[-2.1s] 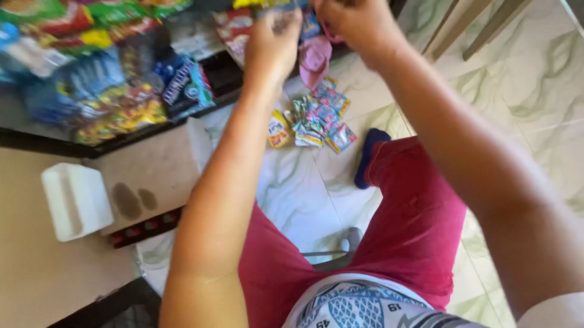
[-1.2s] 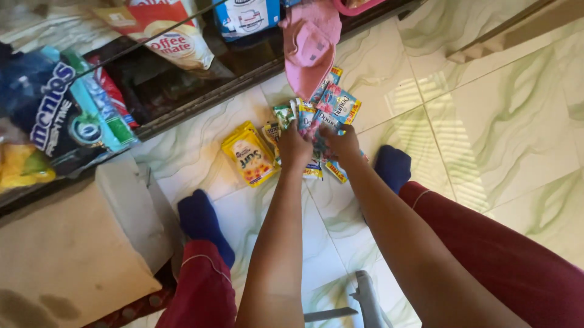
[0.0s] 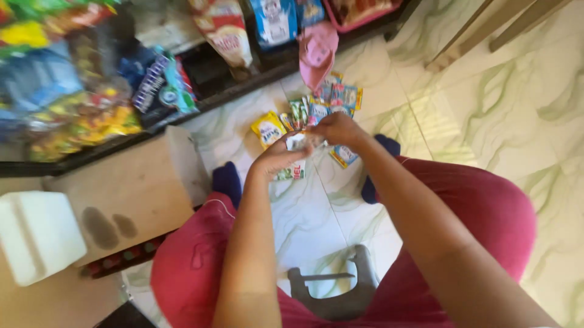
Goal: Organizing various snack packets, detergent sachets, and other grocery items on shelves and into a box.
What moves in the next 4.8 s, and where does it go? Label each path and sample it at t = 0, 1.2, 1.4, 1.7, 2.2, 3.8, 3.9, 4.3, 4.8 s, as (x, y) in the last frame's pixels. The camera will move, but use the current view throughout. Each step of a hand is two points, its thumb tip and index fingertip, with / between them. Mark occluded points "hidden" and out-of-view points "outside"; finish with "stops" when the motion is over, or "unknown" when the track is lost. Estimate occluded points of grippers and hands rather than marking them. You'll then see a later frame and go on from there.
green and white Ariel detergent sachet: (300, 142) (282, 98) (287, 104) (288, 107) hidden hidden hidden hidden hidden
green and white Ariel detergent sachet: (288, 171) (288, 171) (288, 171) (288, 171) (288, 171) (288, 171) (288, 171) (288, 171) (286, 159)
left hand: (311, 146)/(311, 137) (295, 117)/(287, 108) (284, 107)/(286, 114) (282, 116)/(271, 103) outside outside outside (274, 119)/(268, 116) (281, 164)/(272, 157)
right hand: (310, 133)/(317, 137) (311, 112)/(306, 106) (312, 97)/(312, 99) (317, 109)/(315, 99) outside outside outside (318, 106)/(312, 105) (295, 165)/(302, 154)

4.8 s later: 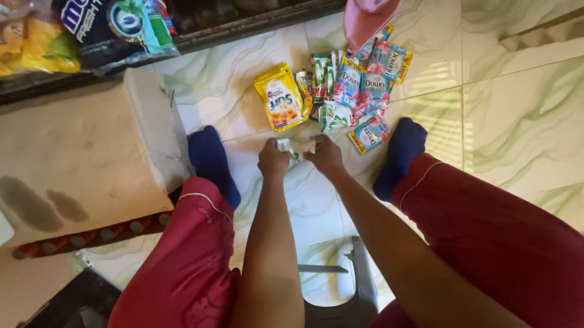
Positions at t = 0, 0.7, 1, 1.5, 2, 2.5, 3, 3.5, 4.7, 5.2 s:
left hand: (287, 151)/(277, 141) (273, 114)/(318, 116) (321, 112)/(318, 113) (339, 117)/(326, 77) (339, 95)/(329, 80) (326, 83)/(305, 58) (307, 72)/(318, 82) (317, 96)/(297, 30) unknown
right hand: (305, 156)/(315, 143) (324, 120)/(321, 103) (393, 112)/(383, 100) (376, 108)/(359, 71) (366, 99)/(356, 73) (390, 82)/(379, 58) (409, 56)/(394, 53) (429, 48)/(401, 39) unknown

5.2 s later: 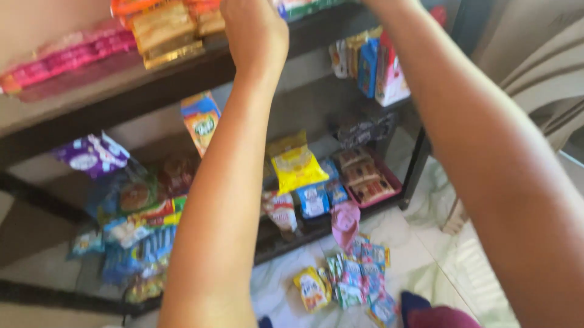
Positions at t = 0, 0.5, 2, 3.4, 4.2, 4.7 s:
green and white Ariel detergent sachet: (349, 293) (349, 293) (321, 250) (294, 236) (300, 240) (299, 184)
left hand: outside (304, 222)/(299, 223) (312, 248)/(314, 249) (284, 240)/(286, 236) (291, 249)/(292, 245) (295, 206)/(284, 179)

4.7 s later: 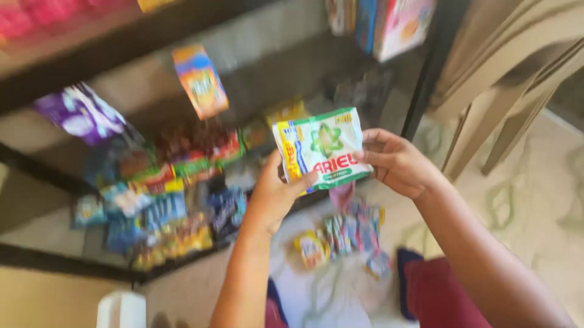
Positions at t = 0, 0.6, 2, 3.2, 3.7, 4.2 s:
green and white Ariel detergent sachet: (323, 151) outside outside hidden hidden hidden
green and white Ariel detergent sachet: hidden hidden hidden (329, 262) (325, 258) (318, 249)
left hand: (317, 177)/(302, 148) outside outside (318, 259)/(319, 259) (330, 265)/(320, 262) (310, 250)/(312, 241)
right hand: (363, 153)/(359, 141) outside outside (354, 247)/(347, 241) (324, 251)/(314, 239) (324, 254)/(313, 242)

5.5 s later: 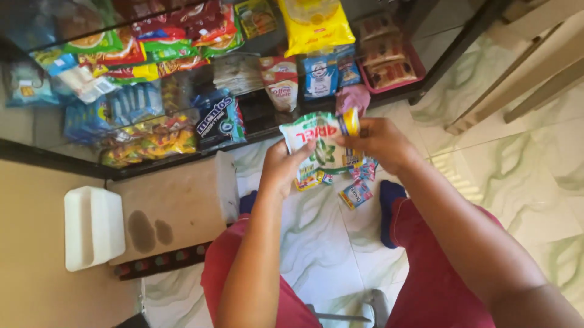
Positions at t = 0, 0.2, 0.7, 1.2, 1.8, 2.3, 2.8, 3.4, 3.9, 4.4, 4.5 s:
green and white Ariel detergent sachet: (319, 141) (320, 140) (321, 139) (329, 140) (332, 133) (331, 125) (330, 145) (346, 126) (352, 130) (349, 134) (351, 135)
left hand: (315, 146)/(313, 138) (312, 138)/(313, 131) (298, 125)/(308, 128) (309, 129)/(310, 128) (324, 151)/(312, 122) (316, 135)/(311, 119) (338, 157)/(325, 138) (321, 137)/(318, 127) (328, 128)/(327, 125) (319, 125)/(324, 121) (321, 128)/(322, 124)
right hand: (340, 141)/(339, 136) (340, 118)/(339, 121) (342, 121)/(335, 124) (337, 126)/(335, 124) (352, 125)/(346, 110) (354, 124)/(349, 115) (340, 150)/(335, 134) (361, 127)/(358, 116) (365, 120)/(362, 117) (373, 108)/(363, 115) (373, 108)/(363, 115)

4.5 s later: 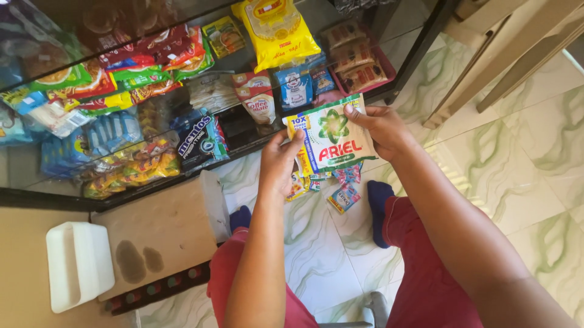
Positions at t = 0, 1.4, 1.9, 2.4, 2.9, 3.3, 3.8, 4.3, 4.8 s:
green and white Ariel detergent sachet: (330, 137) hidden outside hidden hidden hidden hidden hidden hidden
green and white Ariel detergent sachet: hidden hidden hidden hidden (304, 154) (304, 154) (290, 144) (292, 154) (291, 158)

